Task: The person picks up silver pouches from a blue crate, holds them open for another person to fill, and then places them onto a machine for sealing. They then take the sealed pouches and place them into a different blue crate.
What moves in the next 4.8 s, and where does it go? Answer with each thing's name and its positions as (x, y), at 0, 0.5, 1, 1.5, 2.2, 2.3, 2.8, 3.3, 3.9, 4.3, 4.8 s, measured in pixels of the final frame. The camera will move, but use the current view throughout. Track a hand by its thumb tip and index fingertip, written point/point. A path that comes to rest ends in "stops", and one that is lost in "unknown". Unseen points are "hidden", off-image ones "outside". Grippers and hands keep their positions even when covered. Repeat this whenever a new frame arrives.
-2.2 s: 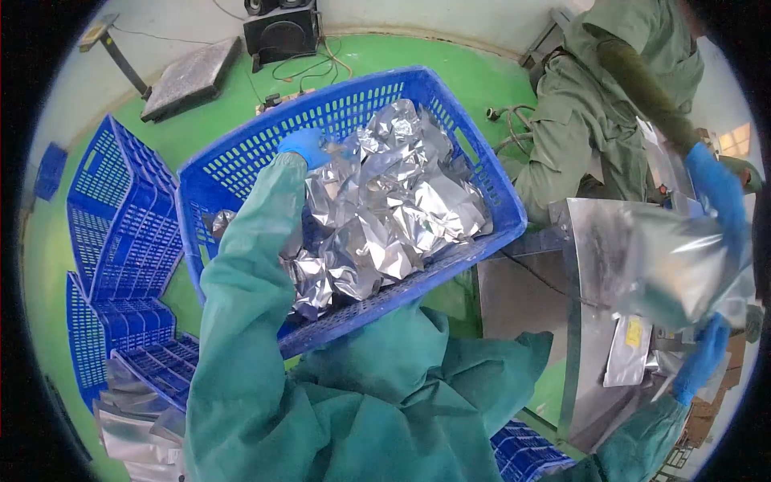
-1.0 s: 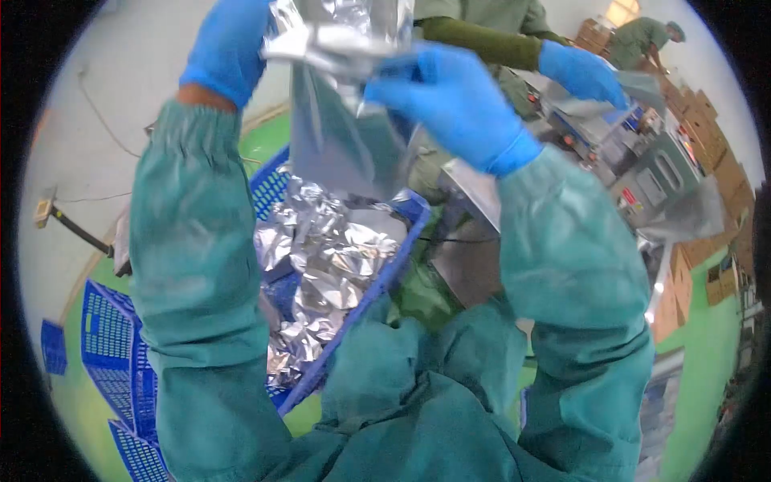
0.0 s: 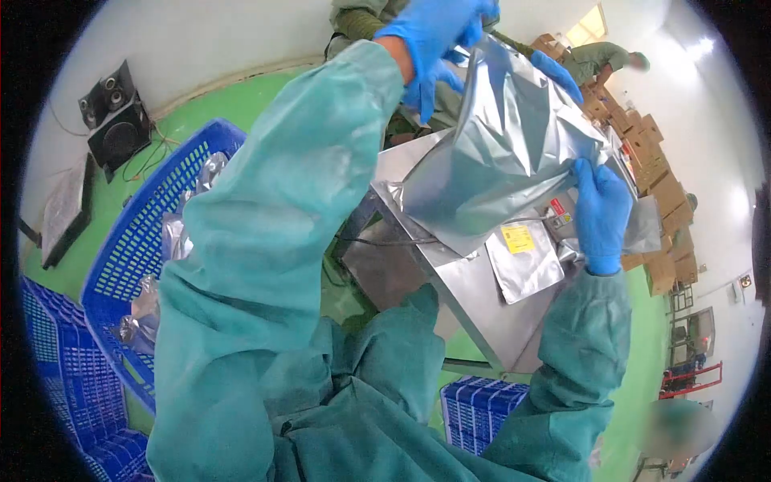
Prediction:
silver foil pouch: (500, 151) (514, 130) (530, 66) (530, 66) hidden hidden hidden hidden hidden hidden hidden
silver foil pouch: hidden (176, 243) (187, 231) (184, 142) (504, 123) (467, 146) (466, 164) (515, 129) (566, 84) hidden hidden
silver foil pouch: (225, 184) (225, 184) (225, 184) (225, 184) (225, 184) (225, 184) (225, 184) (233, 190) (222, 105) (455, 98) (484, 151)
left hand: (481, 27)/(482, 40) (157, 204)/(159, 191) (174, 223)/(170, 224) (126, 90)/(127, 96) (464, 40)/(482, 38) (427, 52)/(432, 56) (180, 211)/(180, 192) (202, 196)/(202, 193) outside outside (474, 79)/(482, 47)
right hand: (583, 163)/(581, 178) (629, 154)/(619, 159) (548, 232)/(549, 222) (345, 171)/(348, 152) (573, 169)/(569, 161) (557, 174)/(552, 171) (563, 162)/(557, 165) (583, 167)/(578, 167) (338, 126)/(338, 107) (634, 88)/(616, 77) (543, 175)/(547, 161)

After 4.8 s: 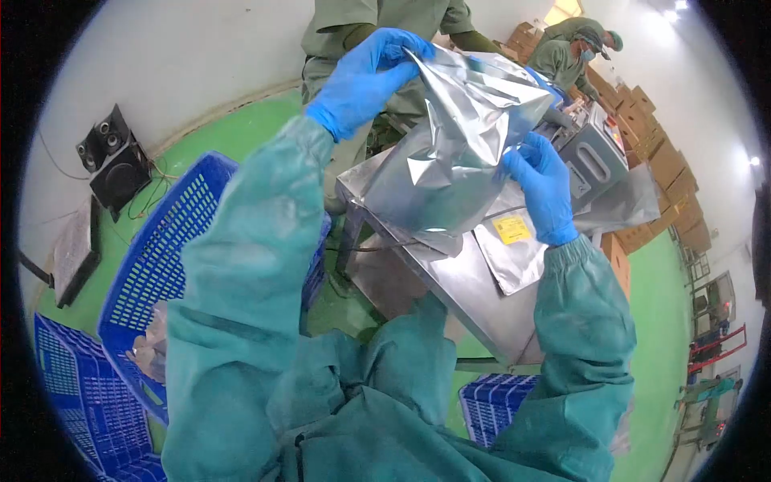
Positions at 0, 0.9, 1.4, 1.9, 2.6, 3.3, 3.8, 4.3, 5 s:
silver foil pouch: (455, 145) (479, 63) hidden hidden hidden hidden hidden hidden hidden
silver foil pouch: (166, 331) (166, 331) (166, 331) (148, 288) (486, 106) (481, 176) (487, 90) hidden hidden
silver foil pouch: (146, 357) (146, 357) (146, 357) (138, 352) (156, 352) (121, 226) (279, 128) (533, 83) (435, 128)
left hand: (419, 74)/(423, 42) (253, 189)/(254, 184) (125, 340)/(108, 322) (154, 350)/(151, 361) (162, 368)/(156, 369) (59, 171)/(63, 160) unknown
right hand: (512, 156)/(517, 142) (563, 156)/(557, 159) (187, 336)/(178, 314) (146, 296)/(150, 291) outside (550, 109)/(547, 104) unknown

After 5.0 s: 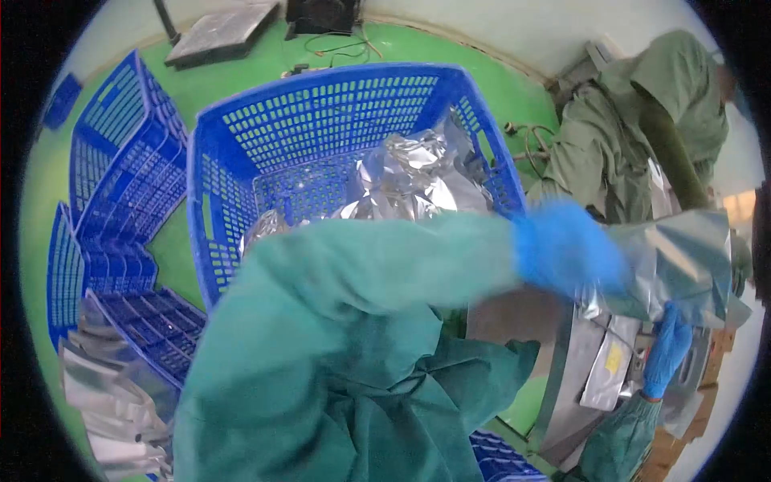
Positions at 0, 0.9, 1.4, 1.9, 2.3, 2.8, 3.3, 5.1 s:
silver foil pouch: (666, 268) (671, 273) (682, 289) hidden hidden hidden hidden hidden
silver foil pouch: hidden (404, 186) (578, 124) (680, 312) (718, 279) (699, 281) (659, 305) hidden
silver foil pouch: hidden hidden hidden hidden hidden (518, 196) (424, 151) (704, 300)
left hand: (591, 265)/(591, 253) (401, 186)/(391, 177) (605, 77)/(587, 70) (743, 305)/(742, 288) (720, 331)/(720, 320) (619, 101)/(598, 81) (438, 171)/(434, 157) (728, 164)/(719, 154)
right hand: (670, 315)/(669, 309) (669, 308)/(664, 306) (681, 306)/(675, 302) (681, 346)/(684, 332) (661, 363)/(662, 363) (725, 316)/(727, 309) (652, 327)/(658, 322) (718, 325)/(718, 317)

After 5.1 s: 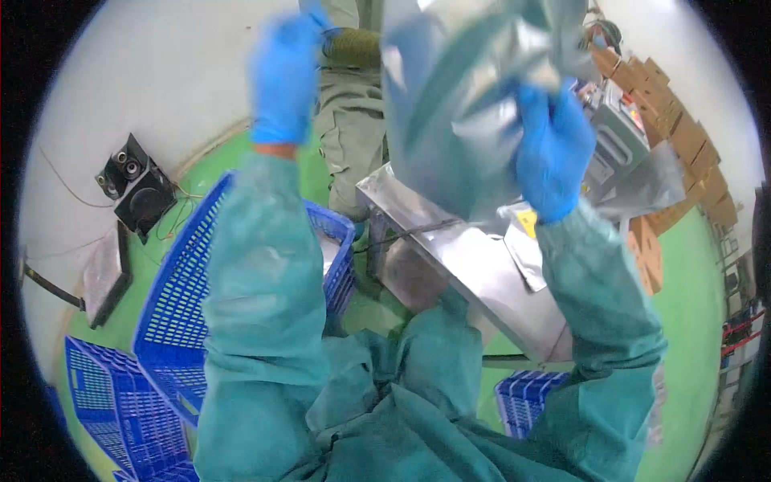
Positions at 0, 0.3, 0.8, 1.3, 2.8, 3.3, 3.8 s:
silver foil pouch: (470, 108) (495, 145) (487, 149) (503, 141) (557, 49) hidden hidden
silver foil pouch: (269, 226) (269, 226) (269, 226) (275, 242) (358, 131) (476, 115) hidden
left hand: (311, 22)/(315, 23) (443, 128)/(452, 121) (434, 122)/(435, 123) (271, 213)/(270, 213) outside outside unknown
right hand: (516, 99)/(510, 95) (527, 178)/(531, 187) (535, 171)/(529, 166) (547, 163)/(544, 176) (408, 104)/(410, 100) (541, 138)/(545, 137) unknown

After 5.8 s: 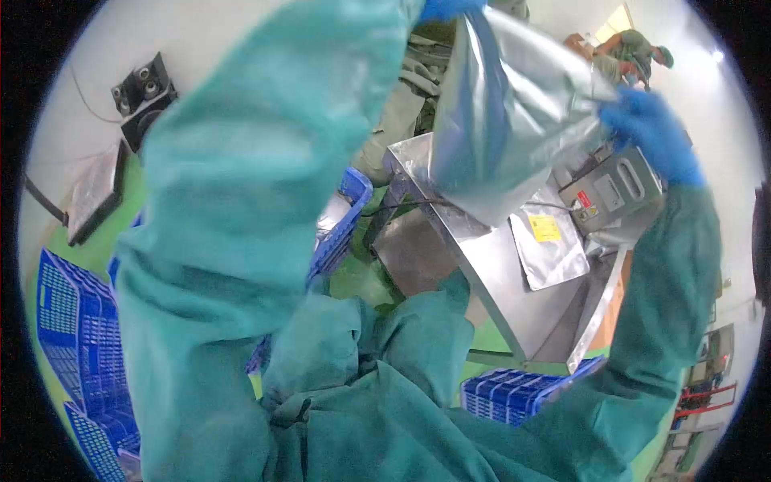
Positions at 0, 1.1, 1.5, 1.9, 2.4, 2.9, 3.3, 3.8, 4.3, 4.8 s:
silver foil pouch: (512, 114) (513, 135) hidden hidden hidden hidden hidden hidden hidden hidden
silver foil pouch: (227, 318) (227, 318) (228, 313) (229, 319) (187, 235) (382, 70) (506, 127) (503, 123) (518, 151) (539, 134)
left hand: (446, 9)/(443, 9) (404, 121)/(401, 122) (216, 305)/(212, 294) (210, 308)/(209, 306) (142, 225)/(138, 239) outside (492, 37)/(485, 59) (436, 72)/(430, 75) (235, 260)/(230, 256) (220, 255)/(215, 259)
right hand: (606, 112)/(601, 106) (577, 161)/(572, 165) (544, 182)/(544, 179) (410, 222)/(411, 217) (216, 297)/(211, 266) outside (596, 135)/(607, 103) (576, 152)/(572, 167) (588, 156)/(591, 152) (563, 164)/(559, 154)

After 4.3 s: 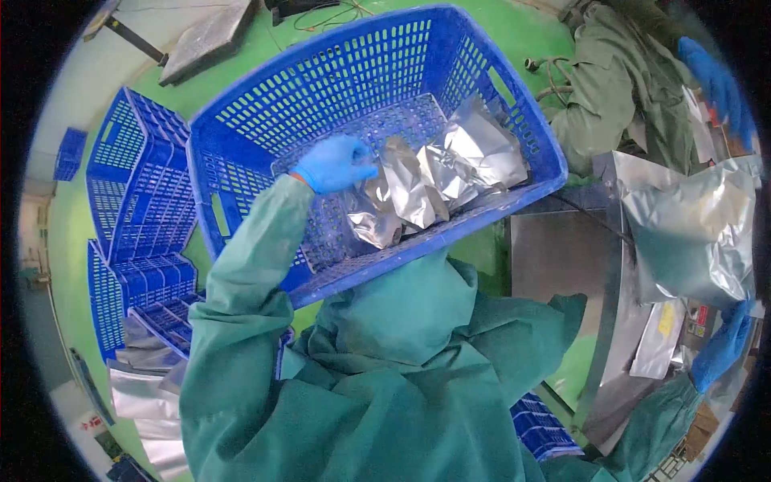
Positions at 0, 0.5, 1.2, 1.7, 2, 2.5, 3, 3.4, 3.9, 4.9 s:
silver foil pouch: (693, 235) (725, 250) hidden hidden hidden hidden hidden hidden hidden hidden
silver foil pouch: (371, 223) (364, 211) hidden hidden (749, 252) (725, 223) (708, 222) (706, 221) (741, 228) (755, 289)
silver foil pouch: (407, 184) (407, 184) (407, 184) (407, 184) (407, 184) (407, 184) (407, 184) (401, 190) (376, 188) (619, 160)
left hand: (370, 171)/(363, 160) (356, 160)/(345, 160) unknown

